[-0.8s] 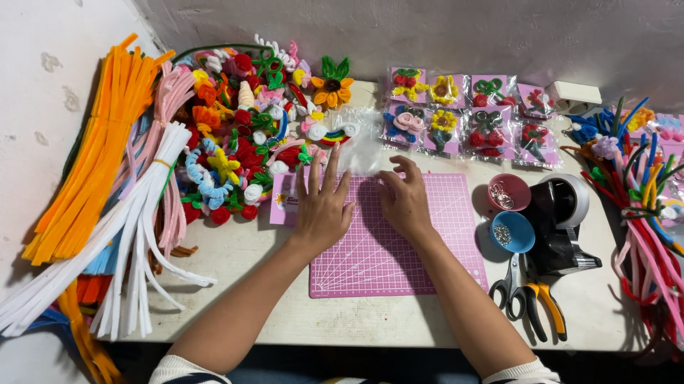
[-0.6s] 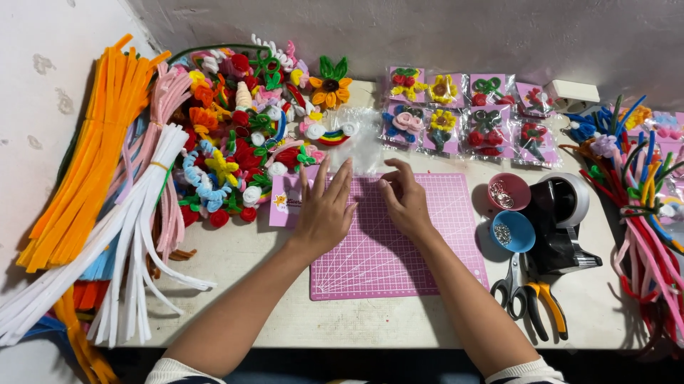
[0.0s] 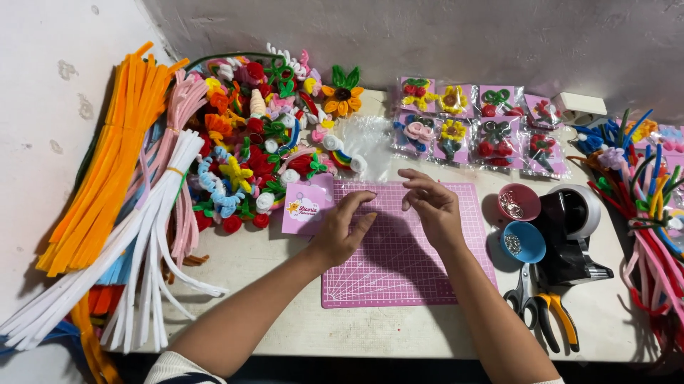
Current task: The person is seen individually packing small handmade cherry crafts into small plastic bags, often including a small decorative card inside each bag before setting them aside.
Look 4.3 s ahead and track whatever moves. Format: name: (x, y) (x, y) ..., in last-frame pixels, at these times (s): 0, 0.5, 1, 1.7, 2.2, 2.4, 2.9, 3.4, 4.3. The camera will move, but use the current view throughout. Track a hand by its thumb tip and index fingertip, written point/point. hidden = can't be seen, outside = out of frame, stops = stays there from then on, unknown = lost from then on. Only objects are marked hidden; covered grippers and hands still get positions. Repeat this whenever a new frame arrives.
small clear plastic bag: (389, 219) (384, 228) (379, 238) (396, 275) (386, 264) stops
red cherry craft with green bow: hidden hidden hidden hidden hidden hidden (250, 117) (243, 120) (257, 91)
left hand: (374, 216)/(376, 195) (369, 212)/(365, 184) (375, 217)/(372, 212) (379, 236)/(370, 247) (286, 133)/(292, 114) (256, 117)/(260, 112) (250, 123)/(248, 107) (243, 119)/(244, 119) (269, 169)/(263, 150)
right hand: (409, 200)/(405, 185) (403, 206)/(399, 186) (380, 215)/(378, 206) (413, 228)/(421, 233) (391, 220)/(409, 230) (389, 218)/(407, 229) stops

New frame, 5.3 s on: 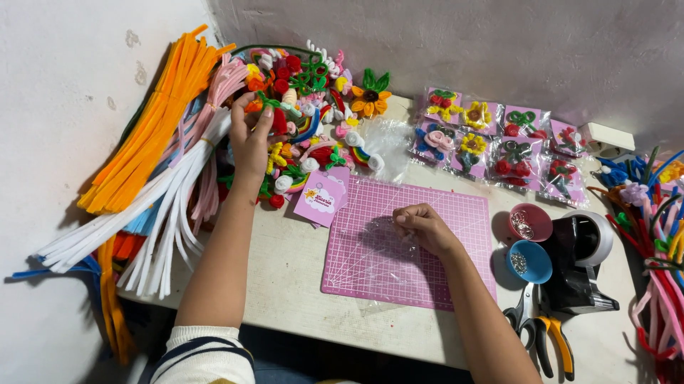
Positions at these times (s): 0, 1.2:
red fruit craft with green leaves: (274, 114) (328, 137)
left hand: (266, 109)/(255, 95) (330, 148)/(323, 132)

